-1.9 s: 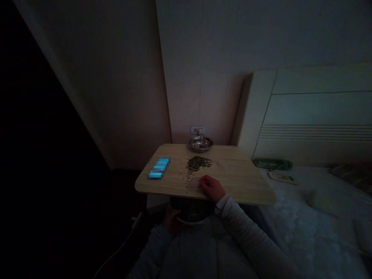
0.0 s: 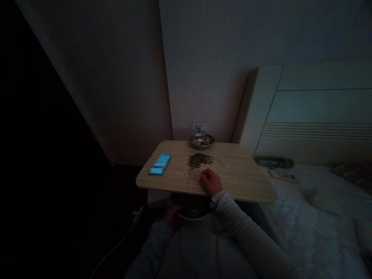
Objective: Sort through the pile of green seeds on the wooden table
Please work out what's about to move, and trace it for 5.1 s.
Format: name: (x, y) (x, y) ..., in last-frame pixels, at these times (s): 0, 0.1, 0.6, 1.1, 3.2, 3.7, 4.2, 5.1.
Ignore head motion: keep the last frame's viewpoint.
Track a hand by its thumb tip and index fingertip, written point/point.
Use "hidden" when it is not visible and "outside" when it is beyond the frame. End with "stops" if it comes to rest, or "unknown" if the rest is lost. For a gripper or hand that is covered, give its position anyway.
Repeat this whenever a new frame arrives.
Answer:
clear plastic protractor: (196, 176) (196, 176) (196, 176) (196, 175) (187, 185) (205, 168) (199, 174) (203, 168)
left hand: (182, 206)/(182, 201) (182, 205)/(182, 201) (182, 205)/(183, 200) (182, 206)/(182, 200) (178, 212)/(176, 204) (178, 211)/(175, 207) unknown
right hand: (201, 176)/(201, 176) (201, 176)/(200, 176) (201, 176)/(201, 176) (201, 175)/(200, 175) (191, 183)/(188, 181) (208, 166)/(208, 169) (202, 174)/(203, 175) (206, 165)/(202, 163)

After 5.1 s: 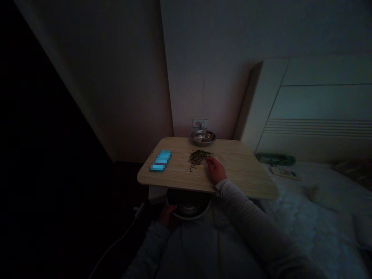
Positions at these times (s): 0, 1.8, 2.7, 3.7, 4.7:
clear plastic protractor: (204, 164) (193, 171) (196, 171) (200, 173) (199, 174)
large metal bowl with a pale rim: (188, 204) hidden (194, 202) stops
right hand: (207, 162)/(203, 160) (201, 175)/(195, 172) (204, 171)/(201, 169) (205, 173)/(202, 171) (204, 174)/(201, 172)

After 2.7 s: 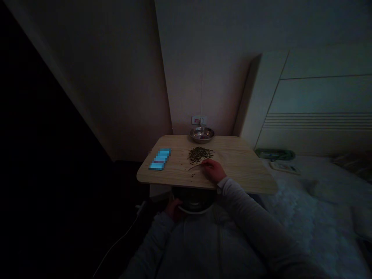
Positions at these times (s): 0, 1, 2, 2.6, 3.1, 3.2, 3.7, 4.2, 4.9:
clear plastic protractor: (196, 168) (199, 170) (199, 171) (198, 174) (198, 177) (198, 178) (201, 169) stops
right hand: (203, 168)/(200, 166) (205, 170)/(201, 168) (204, 171)/(201, 169) (203, 173)/(201, 171) (203, 175)/(200, 174) (203, 176)/(200, 174) (206, 167)/(205, 167) (206, 166)/(204, 166) (204, 168)/(201, 168)

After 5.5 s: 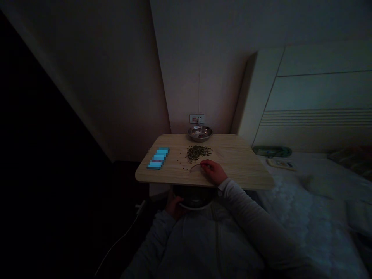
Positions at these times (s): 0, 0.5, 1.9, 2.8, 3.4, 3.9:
clear plastic protractor: (196, 167) (197, 164) (194, 167) (190, 168) (194, 166) (189, 175)
right hand: (202, 166)/(199, 166) (203, 164)/(200, 163) (200, 166)/(196, 165) (197, 168)/(192, 167) (201, 165)/(198, 165) (194, 176)/(194, 176)

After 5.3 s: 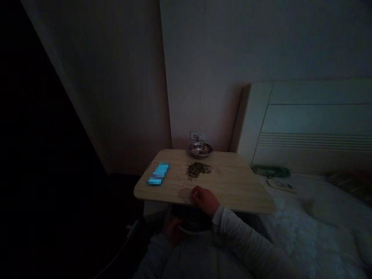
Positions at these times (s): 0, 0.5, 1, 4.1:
clear plastic protractor: (186, 195) (216, 176) (216, 174) (190, 183)
right hand: (191, 196)/(191, 195) (221, 177)/(219, 178) (219, 172)/(217, 172) (197, 184)/(193, 179)

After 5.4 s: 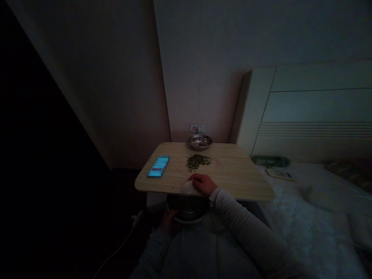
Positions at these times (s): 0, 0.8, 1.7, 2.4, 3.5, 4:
clear plastic protractor: (187, 187) (177, 182) (207, 164) stops
left hand: (179, 210)/(176, 203) (178, 209)/(176, 206) (180, 218)/(173, 211) (178, 208)/(175, 205) (178, 208)/(175, 203) (178, 208)/(176, 202)
right hand: (194, 182)/(187, 181) (184, 178)/(177, 175) (211, 164)/(208, 161) stops

